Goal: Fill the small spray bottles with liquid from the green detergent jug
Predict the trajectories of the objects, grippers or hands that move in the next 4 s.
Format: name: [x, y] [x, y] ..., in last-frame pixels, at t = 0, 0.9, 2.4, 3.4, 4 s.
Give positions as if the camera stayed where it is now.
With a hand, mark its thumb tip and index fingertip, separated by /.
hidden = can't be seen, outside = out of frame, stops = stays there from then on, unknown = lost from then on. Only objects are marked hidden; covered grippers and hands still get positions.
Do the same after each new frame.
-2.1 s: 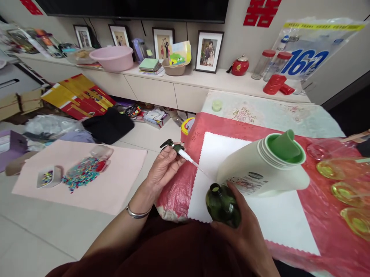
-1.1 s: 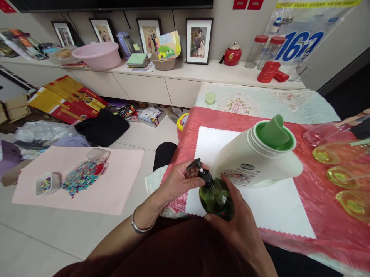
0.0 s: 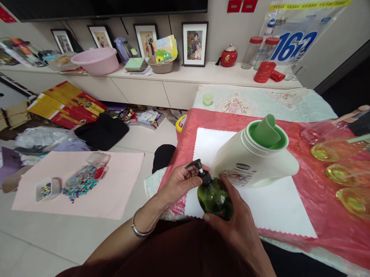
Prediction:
left hand: [205, 180]/[208, 170] [204, 181]/[208, 170] [204, 182]/[207, 170] [202, 179]/[204, 165] [193, 160]/[204, 156]

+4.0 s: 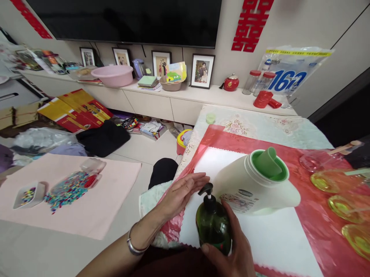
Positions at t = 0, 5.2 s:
dark green bottle: [213, 225] [225, 134]
black pump head with tube: [209, 196] [230, 121]
pale green jug cap: [210, 119] [210, 127]
left hand: [195, 179]/[206, 176] [211, 131]/[209, 121]

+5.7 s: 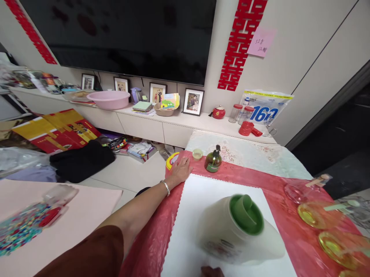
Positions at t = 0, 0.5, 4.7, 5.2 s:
grey spray head with tube: hidden outside [181, 167] [193, 175]
left hand: [192, 167]/[191, 160] [186, 202]/[185, 189] [179, 176]/[181, 174] [197, 178]/[194, 172]

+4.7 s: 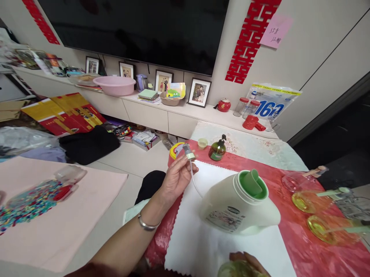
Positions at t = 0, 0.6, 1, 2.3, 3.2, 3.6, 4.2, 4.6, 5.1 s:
clear yellow bottle: hidden hidden hidden [303, 181] [297, 175] stops
grey spray head with tube: [188, 152] [197, 161] stops
left hand: [189, 157]/[191, 156] [202, 164]/[199, 159] [203, 166]/[201, 162] stops

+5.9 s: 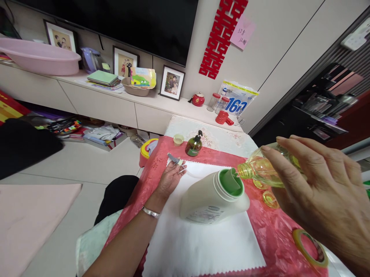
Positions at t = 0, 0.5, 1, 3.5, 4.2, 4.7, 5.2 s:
clear yellow bottle: [267, 165] [266, 165] [265, 164] [268, 163] [221, 229] [199, 259] [196, 251]
grey spray head with tube: [175, 159] [174, 159] [174, 159] [174, 159] [161, 157] [138, 174] [144, 184]
left hand: [180, 165]/[178, 160] [180, 165]/[178, 160] [181, 165]/[178, 160] [181, 165]/[178, 160] [168, 161]/[165, 158] [140, 180]/[144, 171] [148, 198]/[151, 183]
right hand: [279, 172]/[269, 153] [282, 171]/[268, 153] [281, 169]/[267, 153] [280, 168]/[256, 157] unknown

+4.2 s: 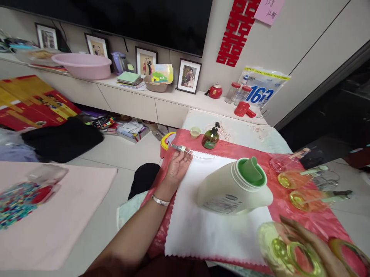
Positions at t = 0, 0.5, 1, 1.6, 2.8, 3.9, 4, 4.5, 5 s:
clear yellow bottle: [238, 218] [215, 243] [211, 235] [210, 237] [203, 237] [203, 238] [203, 238] [201, 235] [199, 234]
grey spray head with tube: [179, 148] [159, 161] [165, 170] [178, 179] [183, 192] [189, 198] [189, 198] [187, 196] [187, 195]
left hand: [185, 152]/[182, 149] [161, 167]/[164, 159] [168, 181]/[170, 169] [180, 195]/[184, 181] [188, 207]/[191, 193] [190, 216]/[195, 203] [190, 216]/[196, 202] [190, 211]/[195, 201] [190, 209]/[192, 197]

